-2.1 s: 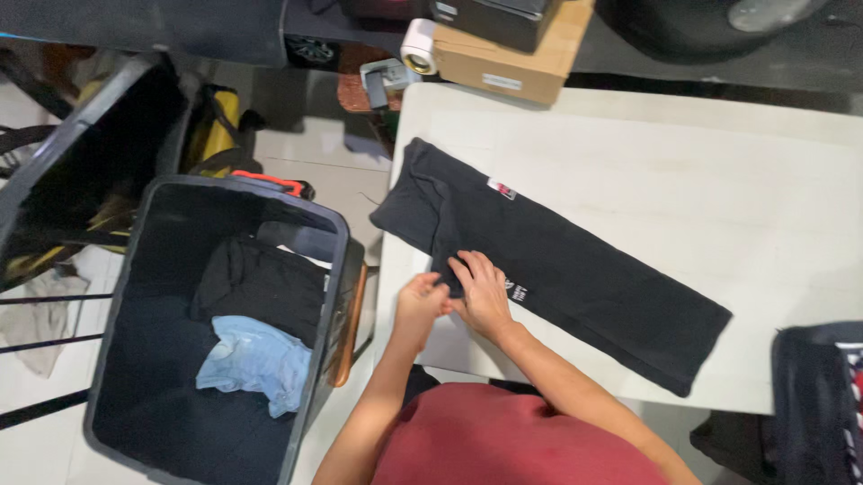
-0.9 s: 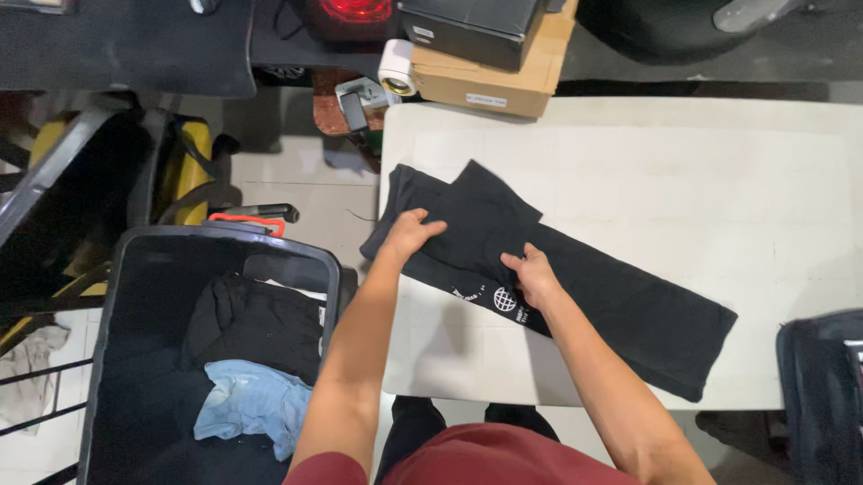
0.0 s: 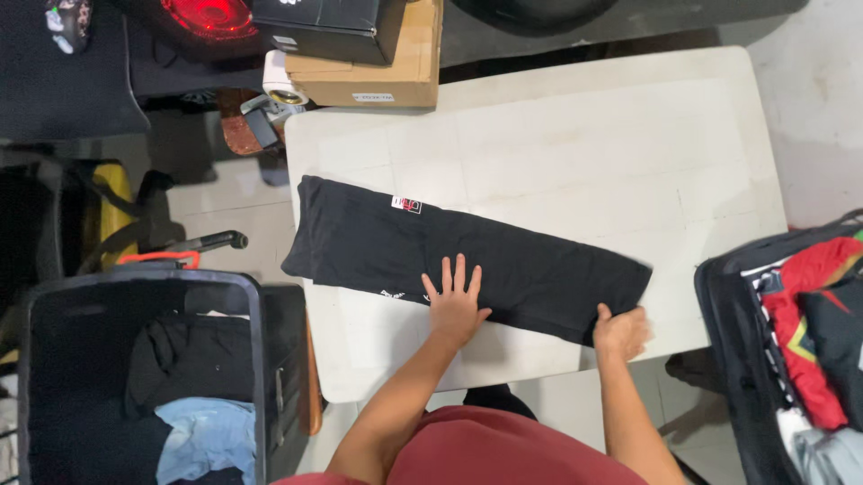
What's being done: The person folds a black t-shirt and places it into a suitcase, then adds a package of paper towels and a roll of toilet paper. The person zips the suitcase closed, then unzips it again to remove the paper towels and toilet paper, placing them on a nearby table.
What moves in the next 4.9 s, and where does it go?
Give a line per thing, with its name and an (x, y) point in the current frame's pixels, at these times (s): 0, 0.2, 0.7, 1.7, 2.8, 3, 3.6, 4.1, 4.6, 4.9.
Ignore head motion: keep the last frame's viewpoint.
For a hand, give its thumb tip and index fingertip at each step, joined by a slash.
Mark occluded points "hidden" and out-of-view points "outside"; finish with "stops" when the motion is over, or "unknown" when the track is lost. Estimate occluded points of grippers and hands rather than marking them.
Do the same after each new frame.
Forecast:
black t-shirt: (469, 259) (467, 259) (405, 254) (448, 282) (451, 307) (512, 355) outside outside hidden hidden
left hand: (490, 308)/(477, 266) (502, 315)/(482, 270) (487, 298)/(488, 304) (433, 246)/(470, 249) (416, 272)/(450, 265) (479, 295)/(517, 306) outside outside (557, 307)/(547, 285) (356, 373)/(338, 369)
right hand: (601, 307)/(642, 310) (622, 293)/(622, 290) (430, 277)/(442, 228) (471, 315)/(466, 271) (478, 326)/(526, 273) (555, 373)/(560, 332) outside outside (598, 333)/(599, 299) (428, 404)/(411, 381)

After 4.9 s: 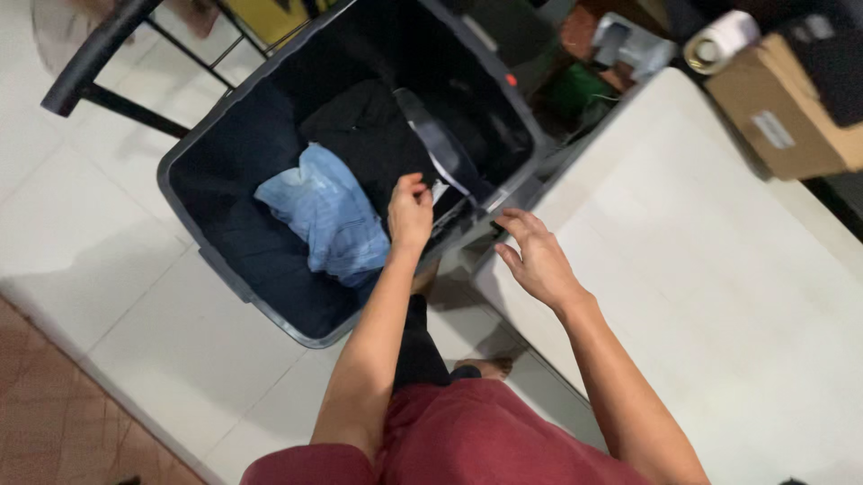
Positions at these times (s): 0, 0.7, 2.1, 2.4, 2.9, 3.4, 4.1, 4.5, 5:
black button-up shirt: (371, 137) (336, 145) (365, 157) (400, 182) (426, 165) (444, 140) (448, 168) stops
light blue denim shorts: (324, 213) (324, 213) (324, 213) (324, 213) (324, 213) (323, 224) (302, 240) (315, 247) (338, 249)
small white garment: hidden hidden hidden hidden hidden (383, 243) (363, 239) hidden hidden
left hand: (427, 192)/(418, 176) (388, 191)/(381, 173) (421, 227)/(413, 200) (423, 229)/(383, 216) (439, 208)/(411, 193) (337, 241)/(326, 230) (317, 261)/(284, 246) (394, 269)/(349, 239) (323, 284)/(291, 294)
right hand: (495, 247)/(495, 221) (488, 249)/(476, 213) (468, 253)/(461, 231) (435, 158)/(466, 139) (449, 158)/(461, 161) (469, 170)/(491, 122) (354, 253)/(369, 242) (363, 190)/(361, 214) (364, 231)/(372, 228)

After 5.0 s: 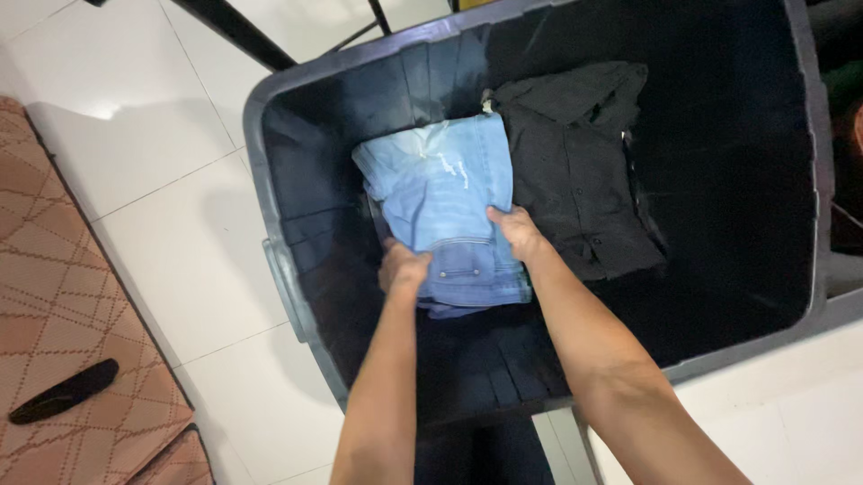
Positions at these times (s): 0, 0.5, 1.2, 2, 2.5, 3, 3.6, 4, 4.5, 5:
light blue denim shorts: (445, 213) (432, 218) (440, 231) (477, 228) (477, 228) hidden hidden hidden hidden hidden
left hand: (432, 252)/(389, 245) (432, 267)/(422, 222) (445, 274)/(447, 236) (606, 348)/(600, 301) (761, 447)/(767, 443) outside outside outside outside outside
right hand: (487, 210)/(490, 207) (464, 227)/(475, 175) (436, 198)/(429, 165) (593, 298)/(599, 266) outside outside outside outside outside outside

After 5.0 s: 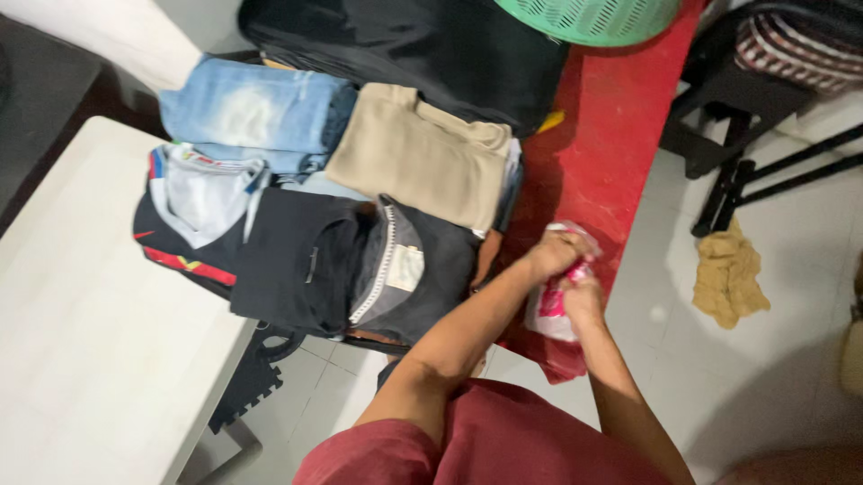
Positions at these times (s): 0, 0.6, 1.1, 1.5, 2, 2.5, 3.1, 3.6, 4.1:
pink paper towel pack: (564, 280) (237, 104) (268, 160) (288, 163) (278, 168) stops
left hand: (595, 245)/(594, 246) (216, 126)/(168, 101) (283, 133)/(272, 105) (289, 138)/(274, 111) (506, 148)/(490, 102) (796, 240)/(788, 213) (764, 58)/(753, 42) outside outside
right hand: (562, 277)/(562, 272) (294, 143)/(277, 133) (294, 152)/(291, 112) (301, 161)/(313, 126) (499, 191)/(494, 156) (757, 270)/(745, 261) (739, 88)/(729, 88) outside outside

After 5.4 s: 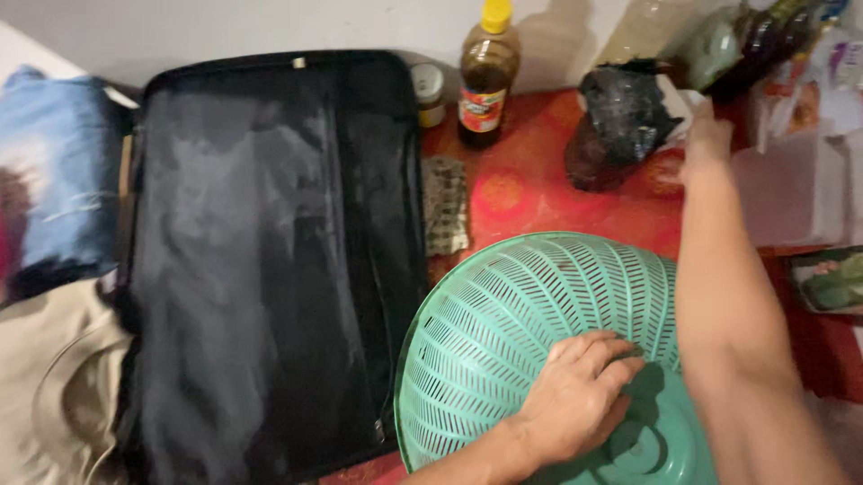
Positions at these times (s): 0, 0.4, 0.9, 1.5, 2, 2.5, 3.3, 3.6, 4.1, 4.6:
white toilet paper roll: (681, 105) (650, 103) (650, 103) (638, 107) (458, 288) outside outside outside outside outside
jar wrapped in black plastic: (618, 124) (584, 95) (549, 73) (559, 89) (559, 89) hidden hidden hidden hidden hidden
left hand: (621, 406)/(639, 365) (629, 401)/(650, 364) (625, 387)/(643, 355) (634, 401)/(651, 373) (460, 337)/(388, 249) outside outside outside outside/(0, 352) outside
right hand: (697, 108)/(700, 125) (587, 111)/(588, 129) (546, 93)/(537, 95) (646, 118)/(667, 99) (539, 255)/(527, 217) outside outside (3, 381)/outside (19, 393)/(57, 358) (41, 401)/(64, 368)

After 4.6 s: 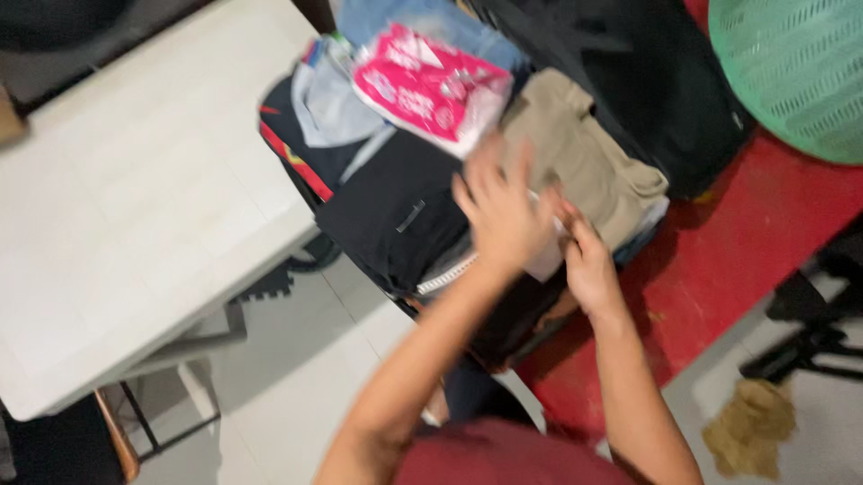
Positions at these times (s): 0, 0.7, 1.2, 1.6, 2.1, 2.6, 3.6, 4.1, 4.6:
pink paper towel pack: (431, 88) (425, 108) (417, 112) (406, 114) hidden hidden hidden hidden hidden
white toilet paper roll: (545, 245) (518, 266) (518, 266) (518, 266) hidden hidden hidden hidden hidden
dark navy suitcase: (506, 148) (506, 176) (520, 170) (512, 178) (449, 195) (451, 199) (433, 192) (421, 196) (429, 195)
left hand: (557, 192)/(523, 142) (488, 128)/(435, 96) (500, 153)/(484, 114) (268, 7)/(335, 18) (263, 81)/(273, 75) (283, 160)/(263, 166) (527, 300)/(546, 257) stops
right hand: (562, 240)/(559, 210) (698, 193)/(703, 180) (715, 198)/(748, 153) (658, 255)/(706, 219) (640, 304)/(640, 296) (566, 351)/(572, 348) (600, 376)/(592, 370) (638, 243)/(640, 222) (656, 250)/(648, 246)

